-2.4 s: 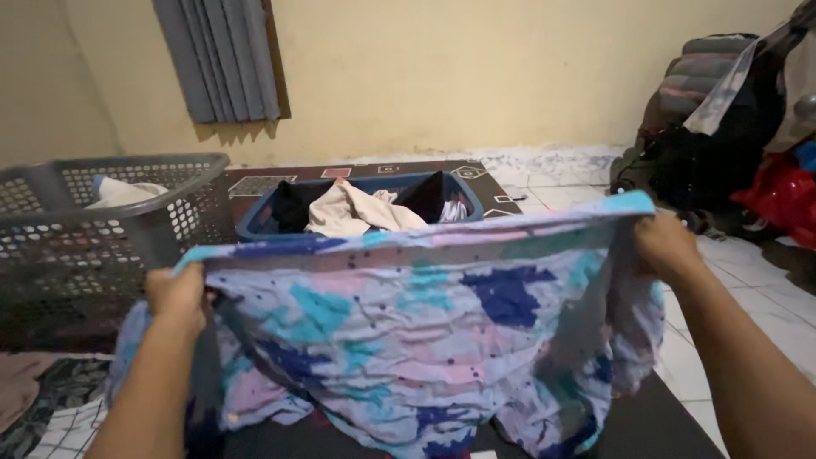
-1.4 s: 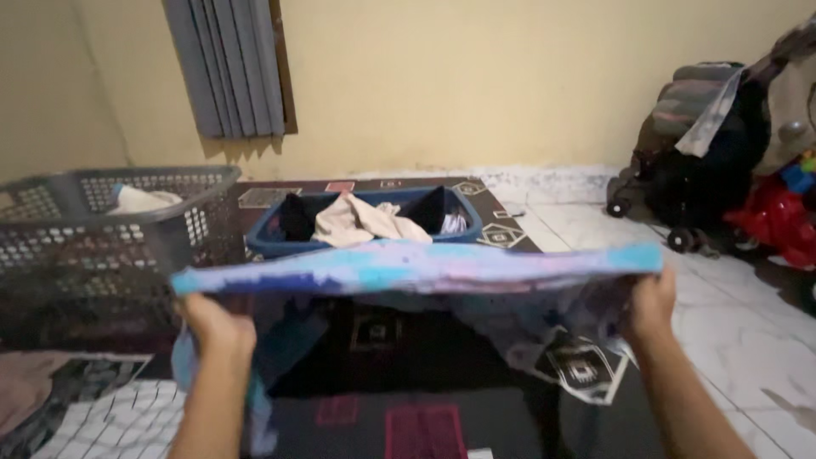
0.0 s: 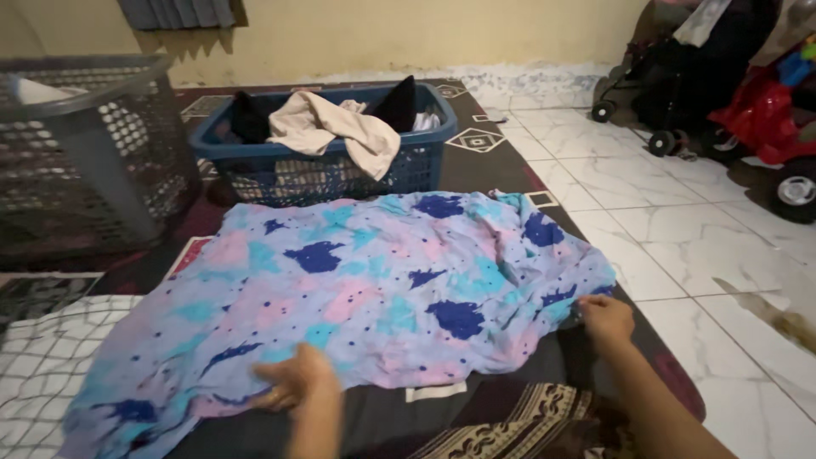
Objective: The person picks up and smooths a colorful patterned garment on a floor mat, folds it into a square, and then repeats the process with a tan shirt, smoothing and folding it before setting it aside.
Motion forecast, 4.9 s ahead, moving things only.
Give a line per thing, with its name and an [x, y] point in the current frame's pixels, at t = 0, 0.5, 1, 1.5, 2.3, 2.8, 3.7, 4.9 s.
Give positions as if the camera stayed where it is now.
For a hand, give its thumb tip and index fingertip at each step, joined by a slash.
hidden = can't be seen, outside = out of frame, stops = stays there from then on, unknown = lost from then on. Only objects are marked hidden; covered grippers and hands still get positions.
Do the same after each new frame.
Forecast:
lavender garment with blue and pink splotches: [363, 293] [353, 282] [380, 288] [375, 284] [407, 275] [419, 277] [395, 278] [373, 296]
left hand: [297, 347]/[248, 372] [553, 336]/[546, 321] [584, 314]/[579, 310] [626, 372]/[619, 350] [661, 342]/[663, 338] [677, 327]/[637, 322] [680, 360]/[676, 341] [293, 377]/[303, 391]
right hand: [582, 305]/[585, 304] [605, 352]/[603, 346] [653, 327]/[647, 330] [633, 342]/[643, 325] [704, 324]/[691, 334] [707, 320]/[693, 323] [747, 345]/[772, 336] [551, 317]/[559, 307]

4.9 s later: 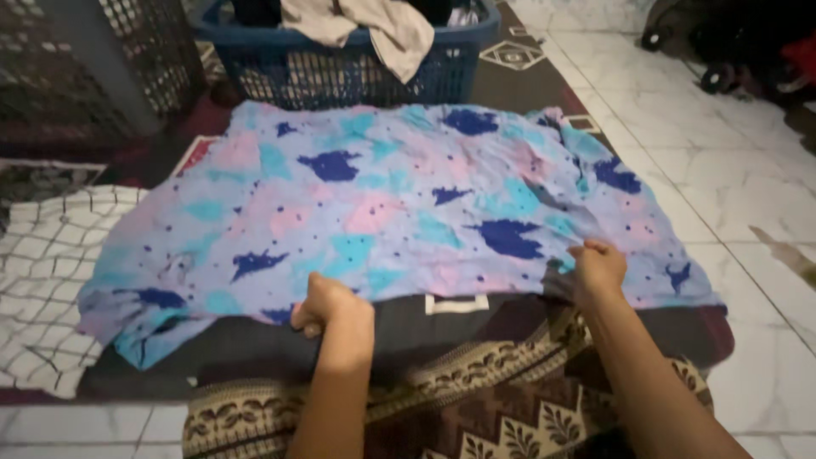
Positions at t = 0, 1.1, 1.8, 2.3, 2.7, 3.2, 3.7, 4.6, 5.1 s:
lavender garment with blue and pink splotches: [389, 210] [386, 211] [394, 209] [397, 177] [398, 183] [397, 179] [397, 179] [406, 209] [390, 216]
left hand: [303, 287]/[313, 301] [204, 260]/[218, 242] [132, 269]/[135, 272] [183, 162]/[189, 169] [330, 199]/[278, 196] [357, 241]/[350, 228] [322, 211]/[291, 212] [311, 273]/[254, 259] [245, 261]/[210, 258]
right hand: [572, 248]/[582, 239] [655, 273]/[659, 285] [706, 249]/[716, 256] [659, 172]/[659, 176] [551, 186]/[563, 174] [543, 228]/[551, 213] [561, 227]/[584, 217] [591, 267]/[653, 235] [402, 222]/[405, 216]

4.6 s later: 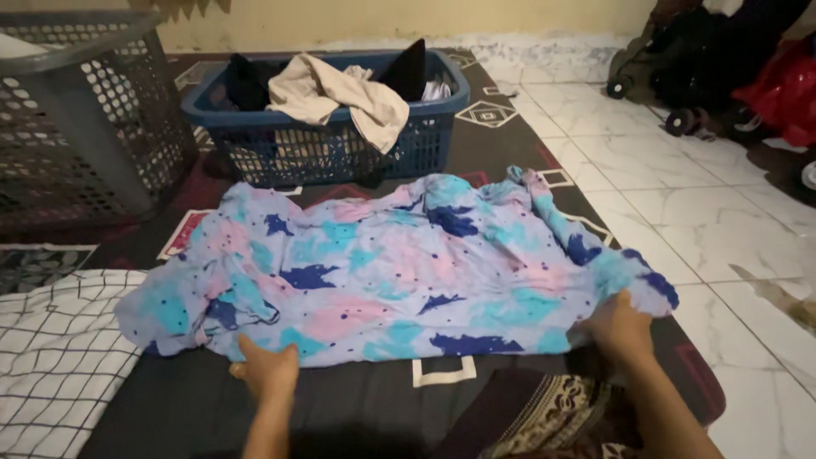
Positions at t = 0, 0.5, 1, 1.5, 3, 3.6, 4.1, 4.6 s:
lavender garment with blue and pink splotches: [383, 278] [369, 283] [372, 279] [366, 267] [364, 271] [346, 285] [364, 275] [368, 275]
left hand: [292, 346]/[234, 335] [224, 339]/[188, 339] [93, 319]/[109, 326] [159, 328]/[104, 335] [104, 330]/[67, 343] [329, 286]/[324, 277] [537, 289]/[526, 267] [530, 276]/[518, 282]
right hand: [571, 321]/[627, 285] [382, 288]/[385, 281] [259, 263]/[267, 268] [252, 292]/[256, 280] [255, 361]/[252, 322] [370, 303]/[367, 292] [612, 272]/[597, 245] [643, 287]/[643, 278]

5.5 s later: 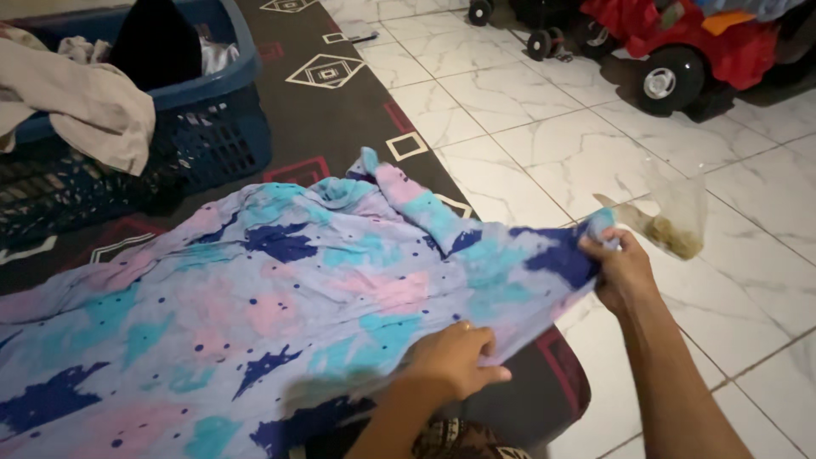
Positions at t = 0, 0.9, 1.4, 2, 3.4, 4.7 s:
lavender garment with blue and pink splotches: [159, 351] [160, 350] [161, 363] [183, 367] [196, 322] [179, 354]
left hand: [496, 365]/[486, 346] [495, 363]/[485, 342] [465, 306]/[446, 288] [302, 311]/[298, 308] [119, 239]/[104, 229] [65, 298]/[70, 276]
right hand: [582, 242]/[594, 234] [571, 252]/[551, 262] [593, 246]/[621, 223] [468, 270]/[460, 259] [259, 165]/[264, 162] [430, 173]/[435, 153]

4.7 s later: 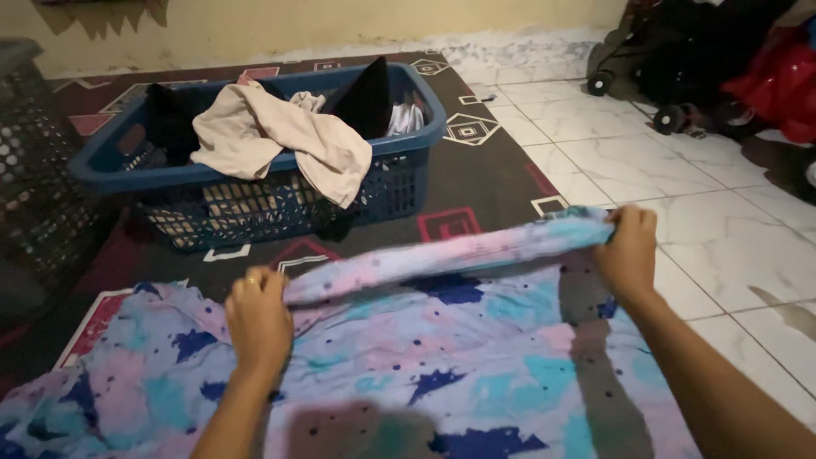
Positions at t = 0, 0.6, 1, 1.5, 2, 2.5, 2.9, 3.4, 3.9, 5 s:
lavender garment with blue and pink splotches: [357, 370] [342, 389] [341, 399] [349, 387] [360, 389] [349, 392] [350, 402] [325, 402] [323, 413] [317, 400]
left hand: [277, 299]/[285, 280] [300, 361]/[291, 338] [300, 354]/[291, 345] [291, 351]/[291, 352] [287, 333]/[296, 336] [256, 284]/[257, 292] [254, 327]/[233, 323] [236, 328]/[201, 319] [119, 311]/[116, 302] [227, 345]/[220, 320]
right hand: [600, 240]/[609, 222] [617, 327]/[624, 326] [655, 369]/[648, 349] [572, 342]/[568, 322] [308, 347]/[309, 332] [320, 315]/[319, 311] [299, 377]/[296, 376] [317, 382]/[325, 392] [310, 380]/[311, 385] [319, 285]/[323, 288]

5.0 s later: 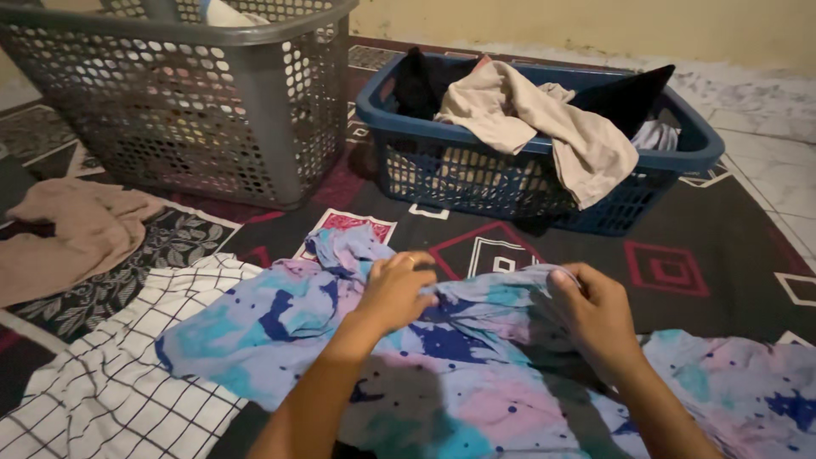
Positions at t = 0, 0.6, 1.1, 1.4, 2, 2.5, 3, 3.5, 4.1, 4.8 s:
lavender garment with blue and pink splotches: [516, 382] [522, 379] [526, 380] [524, 379] [529, 381] [525, 379] [528, 372] [527, 372] [531, 372] [511, 379]
left hand: [435, 298]/[435, 274] [335, 247]/[335, 248] [325, 206]/[325, 213] [371, 276]/[378, 261] [356, 208]/[351, 200] [349, 232]/[354, 201] [377, 271]/[378, 263] [364, 212]/[359, 211] [381, 263]/[388, 254] [290, 294]/[297, 284]
right hand: [556, 276]/[550, 280] [583, 285]/[588, 283] [590, 296]/[594, 299] [586, 290]/[591, 297] [599, 277]/[596, 285] [596, 288]/[595, 296] [554, 325]/[557, 309] [552, 316]/[560, 309] [599, 283]/[602, 274] [555, 379]/[551, 351]

